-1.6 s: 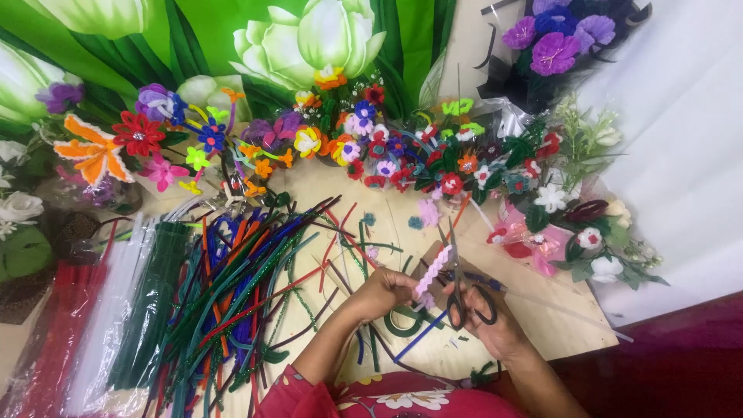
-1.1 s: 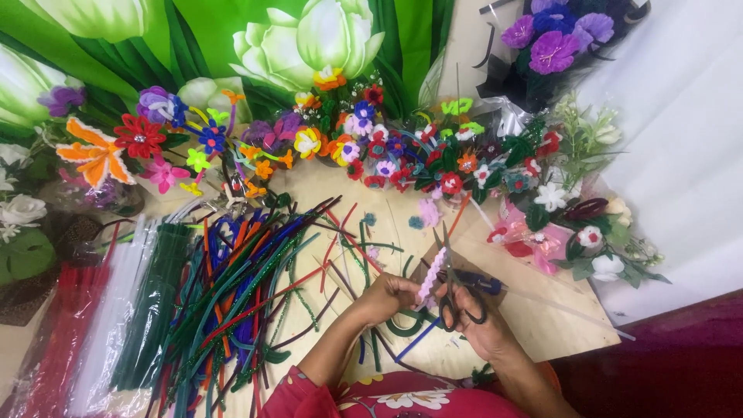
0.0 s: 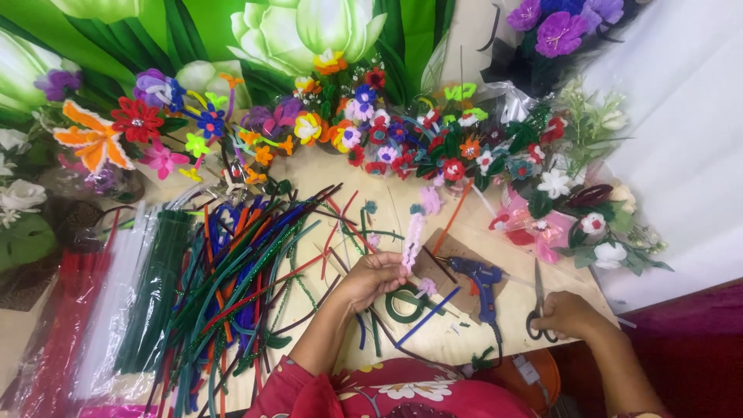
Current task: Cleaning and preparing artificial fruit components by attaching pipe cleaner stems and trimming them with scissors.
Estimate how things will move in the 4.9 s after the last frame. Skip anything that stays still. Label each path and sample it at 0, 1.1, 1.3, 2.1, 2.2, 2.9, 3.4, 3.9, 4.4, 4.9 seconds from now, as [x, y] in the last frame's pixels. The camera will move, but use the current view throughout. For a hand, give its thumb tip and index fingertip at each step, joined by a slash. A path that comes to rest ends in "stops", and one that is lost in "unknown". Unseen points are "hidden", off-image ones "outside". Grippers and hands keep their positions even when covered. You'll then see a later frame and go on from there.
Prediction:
crimped pale pink pipe cleaner: [413, 242] [408, 249] [411, 248] [407, 238] [409, 238] [406, 246] [390, 236] [401, 258] [417, 254] [413, 264]
left hand: [405, 272]/[410, 261] [401, 257]/[406, 253] [395, 258]/[403, 253] [405, 254]/[411, 252] [407, 255]/[411, 253] [414, 261]/[418, 264] [385, 250]/[389, 255] [394, 276]/[399, 283] [397, 267]/[392, 261] [398, 265]/[406, 263]
right hand: [532, 326]/[548, 320] [414, 251]/[423, 258] [414, 257]/[413, 251] [413, 243]/[411, 240] [413, 243]/[410, 240] [409, 249]/[406, 246] [409, 237]/[401, 235] [404, 249]/[400, 243] [420, 248]/[416, 240] [417, 261]/[413, 254]

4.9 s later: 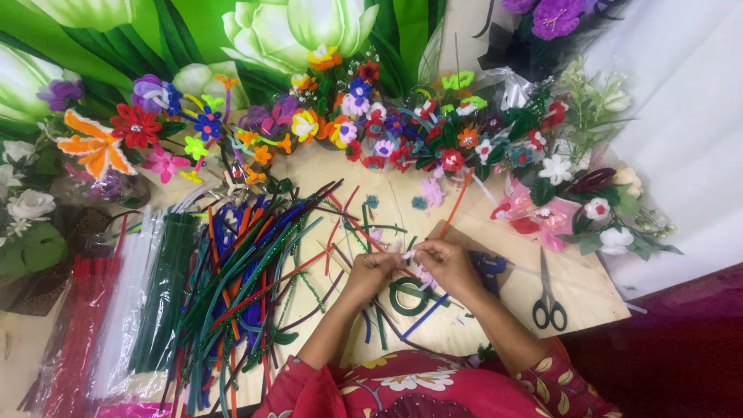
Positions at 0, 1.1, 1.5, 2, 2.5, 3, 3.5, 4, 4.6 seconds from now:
crimped pale pink pipe cleaner: [414, 258] [419, 258] [418, 264] [428, 249] [425, 248] [426, 247] [429, 242] [425, 245] [416, 256]
crimped pale pink pipe cleaner: [395, 250] [396, 249] [395, 249] [392, 254] [393, 250] [392, 246] [349, 227] [369, 241] [394, 251]
left hand: [399, 259]/[408, 256] [404, 265]/[414, 262] [402, 261]/[414, 268] [387, 253]/[389, 249] [391, 269]/[388, 266] [390, 260]/[385, 259] [351, 227]/[353, 224] [367, 246]/[370, 241] [378, 253]/[387, 252]
right hand: [418, 254]/[413, 248] [423, 250]/[419, 245] [418, 254]/[414, 250] [433, 243]/[429, 236] [432, 249]/[429, 239] [435, 247]/[431, 236] [437, 240]/[434, 227] [431, 243]/[428, 230] [420, 255]/[417, 244]

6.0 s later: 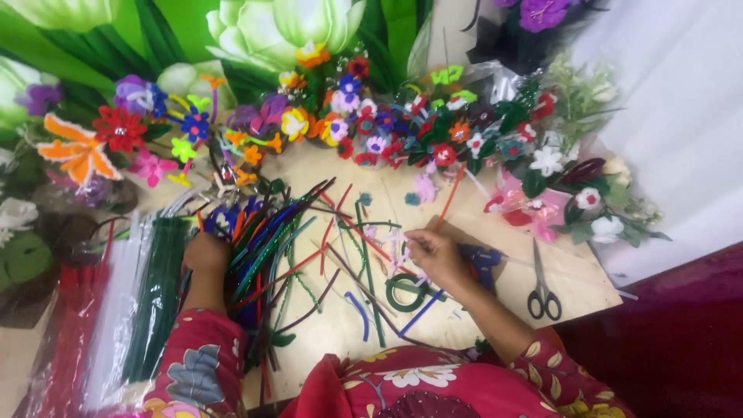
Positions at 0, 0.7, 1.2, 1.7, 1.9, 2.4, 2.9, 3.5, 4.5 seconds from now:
crimped pale pink pipe cleaner: [399, 244] [391, 246] [391, 243] [391, 242] [391, 244] [385, 249] [391, 247] [375, 258] [373, 249]
long straight pale pink pipe cleaner: hidden hidden [161, 223] [180, 205] [192, 193] [295, 244] [294, 302] [324, 251] [324, 251]
left hand: [220, 239]/[207, 246] [178, 214]/[170, 218] [88, 175]/[92, 178] unknown
right hand: [410, 244]/[406, 234] [395, 239]/[391, 231] [396, 237]/[391, 231] [397, 234]/[392, 227] [396, 237]/[391, 229] [390, 241]/[384, 233] [396, 239]/[391, 230] [378, 261]/[370, 253] [379, 243]/[373, 241]

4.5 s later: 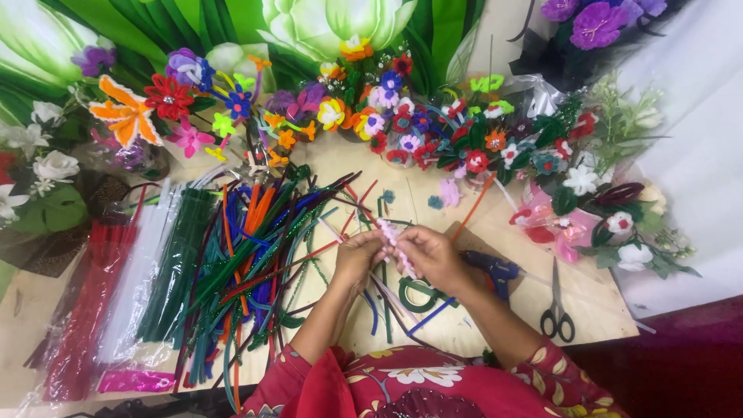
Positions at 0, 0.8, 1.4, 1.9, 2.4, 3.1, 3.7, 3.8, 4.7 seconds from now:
crimped pale pink pipe cleaner: [395, 245] [400, 246] [407, 248] [414, 273] [411, 275] [416, 282] [415, 275] [417, 271] [417, 253]
left hand: [385, 240]/[386, 232] [404, 254]/[404, 247] [401, 241]/[404, 242] [410, 259]/[411, 265] [412, 275]/[409, 276] [419, 288]/[417, 286] [413, 272]/[416, 263] [411, 265]/[420, 258] [421, 258]/[424, 253]
right hand: [403, 240]/[397, 237] [410, 257]/[407, 252] [416, 264]/[416, 256] [427, 267]/[420, 257] [423, 266]/[413, 242] [422, 261]/[416, 249] [422, 254]/[417, 254] [423, 253]/[418, 253] [420, 263]/[420, 254]

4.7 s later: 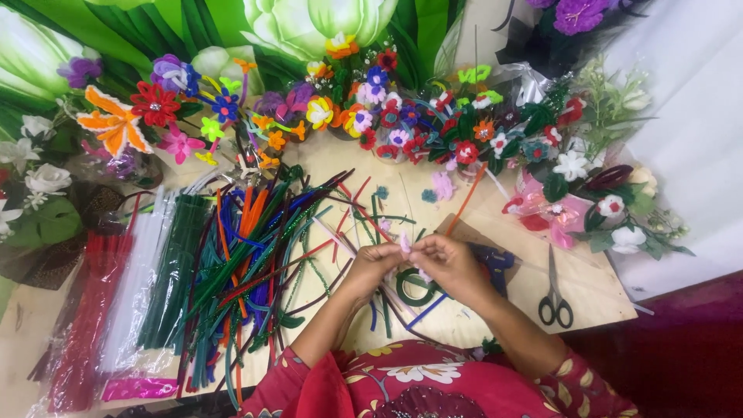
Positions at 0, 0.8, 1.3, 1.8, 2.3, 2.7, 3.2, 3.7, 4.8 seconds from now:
right hand: [411, 258]/[411, 249] [413, 253]/[413, 246] [416, 250]/[414, 241] [421, 249]/[419, 247] [421, 246]/[417, 243] [422, 245]/[418, 245] [415, 255]/[415, 250] [421, 254]/[419, 252] [421, 253]/[421, 251]

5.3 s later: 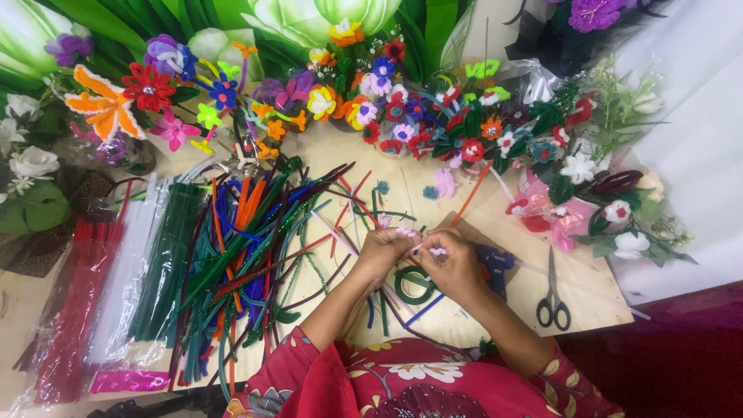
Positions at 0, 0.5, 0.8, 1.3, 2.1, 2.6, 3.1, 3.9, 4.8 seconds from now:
crimped pale pink pipe cleaner: [417, 240] [416, 238] [417, 239] [411, 242] [420, 236] [425, 250] [423, 248] [408, 236] [400, 249]
left hand: [422, 239]/[422, 234] [421, 251]/[424, 230] [415, 238]/[419, 234] [412, 235]/[414, 236] [424, 244]/[427, 237] [429, 254]/[434, 251] [430, 251]/[435, 249] [414, 240]/[414, 237] [395, 225]/[413, 241]
right hand: [421, 252]/[425, 249] [425, 247]/[424, 247] [418, 253]/[422, 247] [415, 254]/[413, 247] [415, 258]/[416, 260] [436, 228]/[428, 229] [432, 234]/[425, 232] [415, 252]/[414, 244] [419, 246]/[417, 247]

